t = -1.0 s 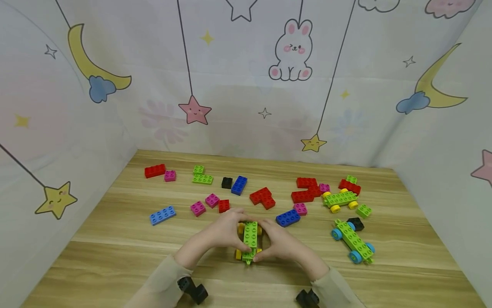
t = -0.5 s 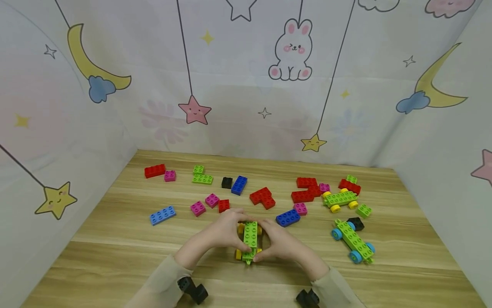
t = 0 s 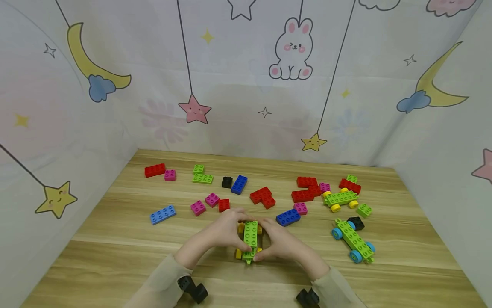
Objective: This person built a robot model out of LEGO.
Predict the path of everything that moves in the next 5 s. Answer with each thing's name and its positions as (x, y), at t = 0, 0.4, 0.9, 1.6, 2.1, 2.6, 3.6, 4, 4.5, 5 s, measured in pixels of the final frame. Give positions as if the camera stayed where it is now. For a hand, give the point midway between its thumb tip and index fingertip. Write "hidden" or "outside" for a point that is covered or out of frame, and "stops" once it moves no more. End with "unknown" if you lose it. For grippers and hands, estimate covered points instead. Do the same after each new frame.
right hand: (248, 235) (247, 235) (246, 234) (249, 233) (247, 231) (247, 230) (253, 222) (268, 201) (267, 199) (264, 201)

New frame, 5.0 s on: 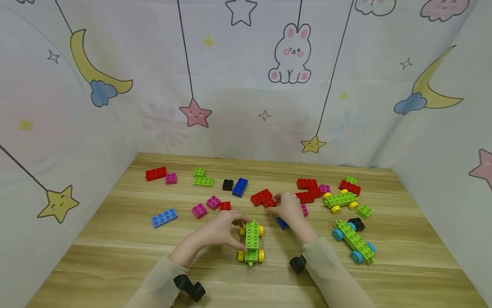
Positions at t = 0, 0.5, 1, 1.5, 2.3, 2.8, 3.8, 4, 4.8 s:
small red square brick: (269, 204) (269, 203) (271, 201) (267, 201) (256, 218) (254, 223) stops
right hand: (265, 203) (264, 203) (266, 200) (262, 201) (251, 217) (249, 222) (244, 223) stops

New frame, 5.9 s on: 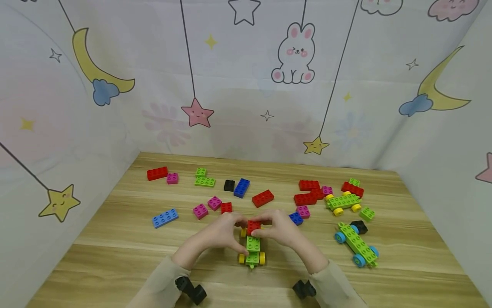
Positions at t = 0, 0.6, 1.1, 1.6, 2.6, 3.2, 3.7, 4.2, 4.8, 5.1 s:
green toy car with yellow wheels and raised green plate: (253, 246) (253, 245) (253, 245) (253, 245) (253, 245) (252, 245) (250, 244) (231, 242) (214, 239) (210, 239)
small red square brick: (254, 228) (254, 227) (254, 227) (254, 227) (253, 228) (254, 227) (252, 226) (234, 223) (216, 221) (211, 221)
left hand: (247, 237) (247, 238) (247, 238) (247, 238) (246, 224) (249, 226) (248, 226) (229, 224) (212, 221) (208, 221)
right hand: (245, 225) (245, 225) (245, 225) (246, 225) (250, 222) (251, 227) (249, 226) (232, 222) (214, 219) (210, 219)

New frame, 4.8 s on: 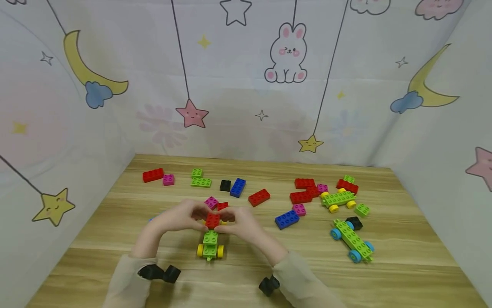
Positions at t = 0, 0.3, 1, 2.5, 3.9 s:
right hand: (211, 219) (207, 219) (206, 219) (296, 187) (331, 195)

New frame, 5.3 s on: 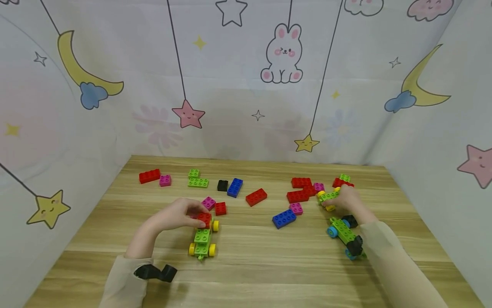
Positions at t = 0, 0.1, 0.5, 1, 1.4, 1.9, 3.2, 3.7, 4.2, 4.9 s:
flat green car base with yellow wheels: (331, 197) (331, 197) (331, 193) (325, 185) (312, 189) (290, 211) (266, 251) stops
left hand: (205, 218) (205, 218) (205, 218) (207, 210) (213, 202) (226, 205) (254, 241) (253, 244) (257, 245) (258, 245)
right hand: (325, 200) (324, 201) (326, 196) (319, 183) (306, 187) (284, 207) (258, 245) (257, 247) (269, 230) (296, 204)

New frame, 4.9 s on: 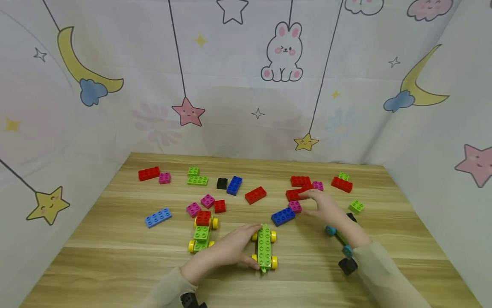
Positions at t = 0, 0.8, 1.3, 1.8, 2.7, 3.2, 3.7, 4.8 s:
small magenta square brick: (294, 206) (295, 206) (294, 206) (295, 206) (298, 201) (279, 211) (268, 224) (265, 231)
right hand: (295, 202) (291, 205) (289, 206) (291, 206) (292, 201) (274, 210) (262, 224) (260, 231)

